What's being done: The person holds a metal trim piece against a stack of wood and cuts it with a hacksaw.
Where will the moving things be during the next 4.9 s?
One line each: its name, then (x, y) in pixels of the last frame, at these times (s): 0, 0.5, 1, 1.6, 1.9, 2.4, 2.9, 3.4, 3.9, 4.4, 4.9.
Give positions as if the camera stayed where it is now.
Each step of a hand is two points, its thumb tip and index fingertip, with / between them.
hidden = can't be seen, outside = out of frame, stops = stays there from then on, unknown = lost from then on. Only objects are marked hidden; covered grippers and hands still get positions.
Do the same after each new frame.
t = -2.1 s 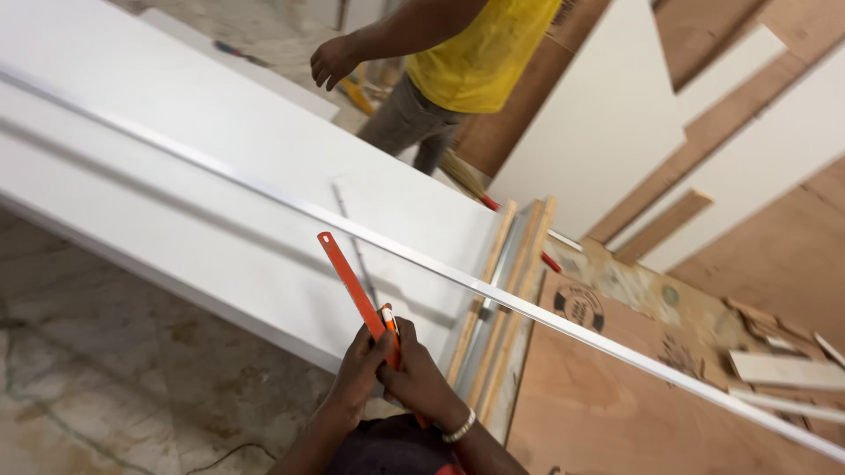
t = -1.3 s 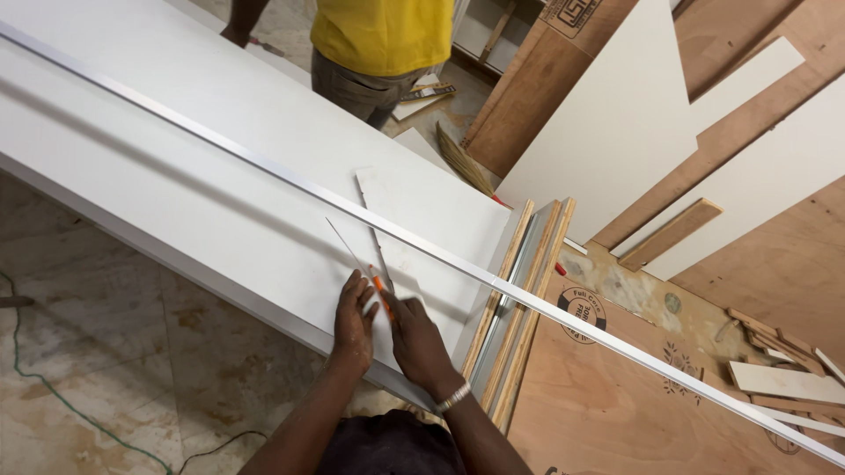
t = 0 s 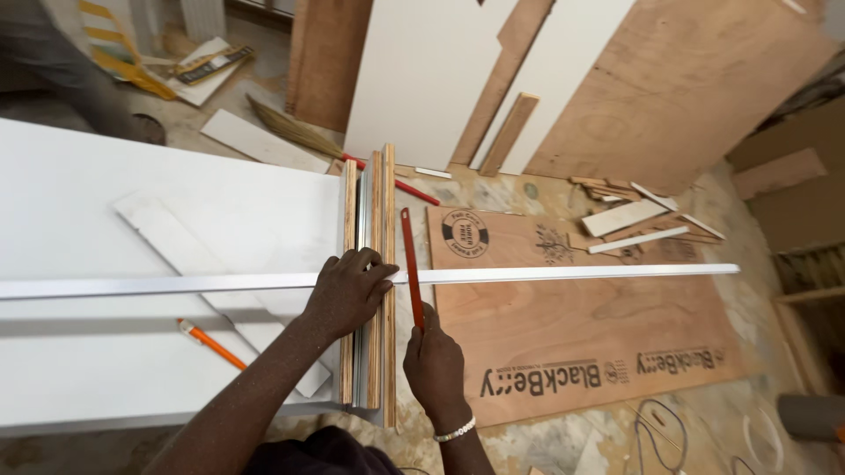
orange-red hacksaw blade: (415, 284) (403, 273) (402, 266) (419, 320) (437, 339) (377, 305) (389, 325) (398, 336) (407, 285) (401, 268) (402, 258)
long silver metal trim strip: (284, 281) (268, 288) (266, 288) (277, 282) (297, 285) (271, 288) (271, 288) (271, 288) (274, 288) (269, 284) (270, 276)
left hand: (387, 286)/(389, 272) (386, 290)/(390, 279) (391, 289)/(391, 279) (394, 283)/(388, 276) (411, 282)/(405, 261) (365, 264)/(378, 264) (381, 282)/(408, 273) (390, 286)/(402, 281) (391, 290)/(390, 277) (390, 287)/(390, 275) (386, 277)/(383, 274)
right hand: (414, 330)/(422, 304) (401, 327)/(412, 297) (399, 317)/(409, 295) (418, 374)/(425, 355) (430, 362)/(420, 334) (402, 354)/(370, 352) (420, 365)/(372, 360) (391, 383)/(387, 374) (407, 335)/(417, 325) (399, 319)/(408, 319) (397, 328)/(406, 315)

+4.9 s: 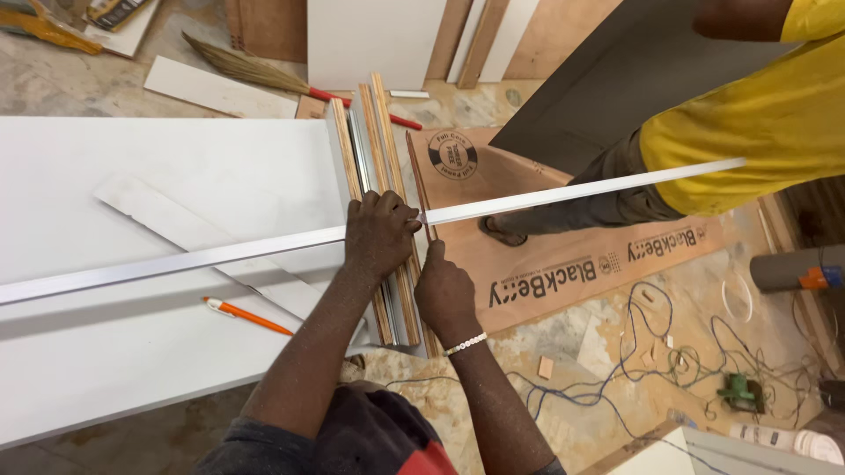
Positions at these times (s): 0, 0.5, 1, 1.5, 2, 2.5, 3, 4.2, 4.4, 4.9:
orange-red hacksaw blade: (424, 201) (432, 246) (428, 229) (429, 211) (429, 232) (436, 247) (429, 213) (429, 221) (431, 238) (430, 213)
right hand: (430, 270)/(437, 256) (435, 312)/(444, 292) (435, 292)/(438, 282) (434, 271)/(441, 261) (440, 295)/(446, 278) (442, 309)/(450, 287) (433, 273)/(439, 262) (434, 278)/(441, 263) (437, 300)/(445, 282) (436, 268)/(441, 252)

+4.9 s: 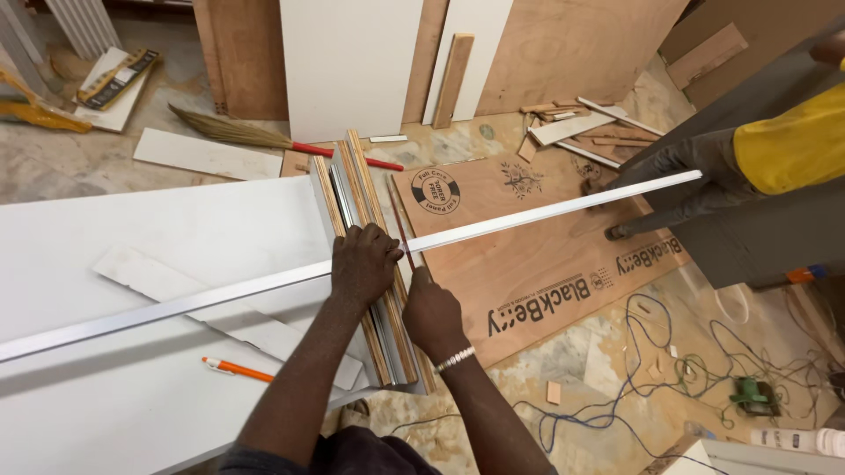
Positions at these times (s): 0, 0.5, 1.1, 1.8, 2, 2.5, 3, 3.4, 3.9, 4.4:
orange-red hacksaw blade: (405, 243) (417, 280) (413, 241) (425, 299) (456, 283) (413, 242) (408, 236) (407, 237) (414, 238) (407, 235)
right hand: (418, 294)/(421, 278) (432, 340)/(435, 323) (425, 292)/(425, 284) (438, 353)/(440, 332) (459, 342)/(466, 335) (418, 287)/(424, 285) (417, 294)/(422, 283) (414, 289)/(421, 282) (418, 280)/(424, 278) (414, 283)/(421, 271)

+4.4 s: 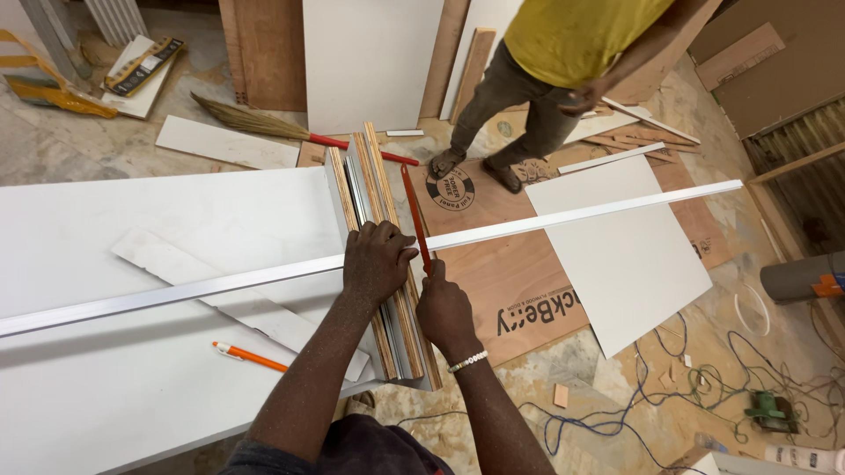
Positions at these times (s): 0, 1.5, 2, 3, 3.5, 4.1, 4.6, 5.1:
orange-red hacksaw blade: (420, 232) (425, 244) (414, 219) (428, 250) (431, 265) (432, 259) (445, 261) (451, 265)
long silver metal trim strip: (304, 268) (306, 266) (305, 264) (305, 248) (286, 251) (284, 264) (296, 264) (320, 274)
left hand: (413, 251)/(407, 244) (414, 249)/(408, 243) (414, 247)/(410, 239) (414, 253)/(410, 254) (414, 259)/(414, 258) (418, 253)/(414, 251) (435, 258)/(424, 254) (432, 262)/(429, 255)
right hand: (424, 281)/(432, 269) (427, 284)/(436, 285) (422, 270)/(426, 259) (438, 312)/(439, 300) (424, 309)/(429, 303) (422, 305)/(429, 303) (437, 307)/(438, 304) (440, 310)/(442, 303)

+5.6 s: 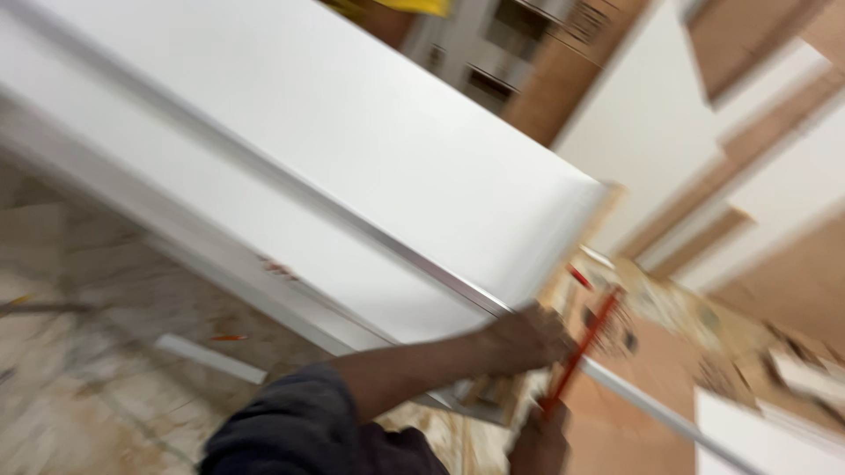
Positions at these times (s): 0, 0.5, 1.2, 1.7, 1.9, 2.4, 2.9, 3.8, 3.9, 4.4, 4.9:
orange-red hacksaw blade: (572, 367) (585, 390) (557, 339) (556, 340) (559, 330) (564, 327) (537, 360) (389, 394) (345, 407) (259, 474) (252, 455)
long silver metal trim strip: (436, 272) (426, 280) (408, 224) (446, 255) (447, 257) (448, 262) (439, 255) stops
left hand: (543, 356)/(559, 349) (556, 380)/(562, 365) (540, 337)/(543, 317) (540, 334)/(542, 320) (542, 329)/(541, 313) (546, 328)/(545, 313) (539, 316)/(543, 306) (370, 431)/(377, 410) (332, 438)/(340, 419) (279, 474)/outside (258, 444)/(262, 454)
right hand: (535, 411)/(539, 399) (538, 397)/(542, 389) (541, 375)/(547, 369) (536, 386)/(545, 376) (535, 370)/(548, 367) (543, 366)/(552, 367) (514, 401)/(520, 407) (375, 445)/(378, 434) (341, 460)/(343, 442) outside (334, 380)/(338, 383)

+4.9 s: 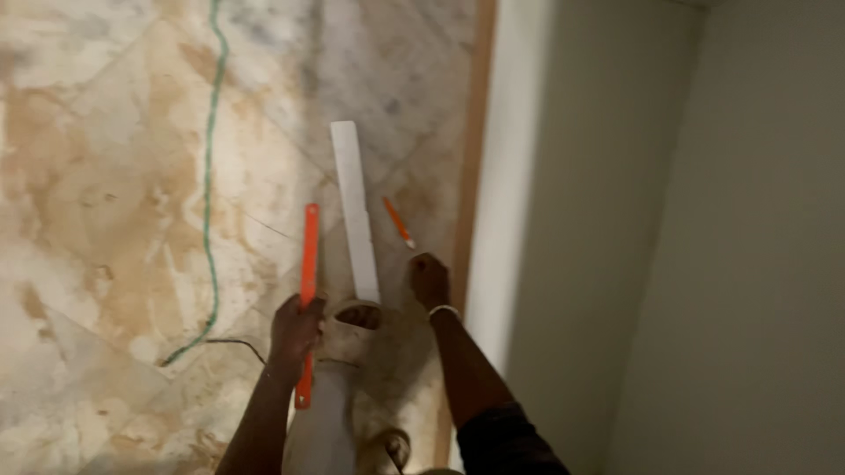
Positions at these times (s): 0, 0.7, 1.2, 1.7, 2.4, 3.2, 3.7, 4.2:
orange-red hacksaw blade: (308, 303) (300, 287) (187, 387) (672, 429) outside outside outside outside
orange pen: (399, 222) (342, 292) (265, 426) (654, 386) (713, 391) stops
long silver metal trim strip: (737, 263) (737, 263) (737, 263) (737, 263) (675, 348) (650, 343) (649, 359) (656, 357)
left hand: (320, 295)/(319, 309) (308, 305)/(307, 302) (205, 434)/(236, 396) outside/(650, 430) outside outside outside outside
right hand: (413, 260)/(413, 263) (326, 308)/(321, 313) (277, 446)/(279, 383) (588, 397)/(650, 377) outside outside outside outside

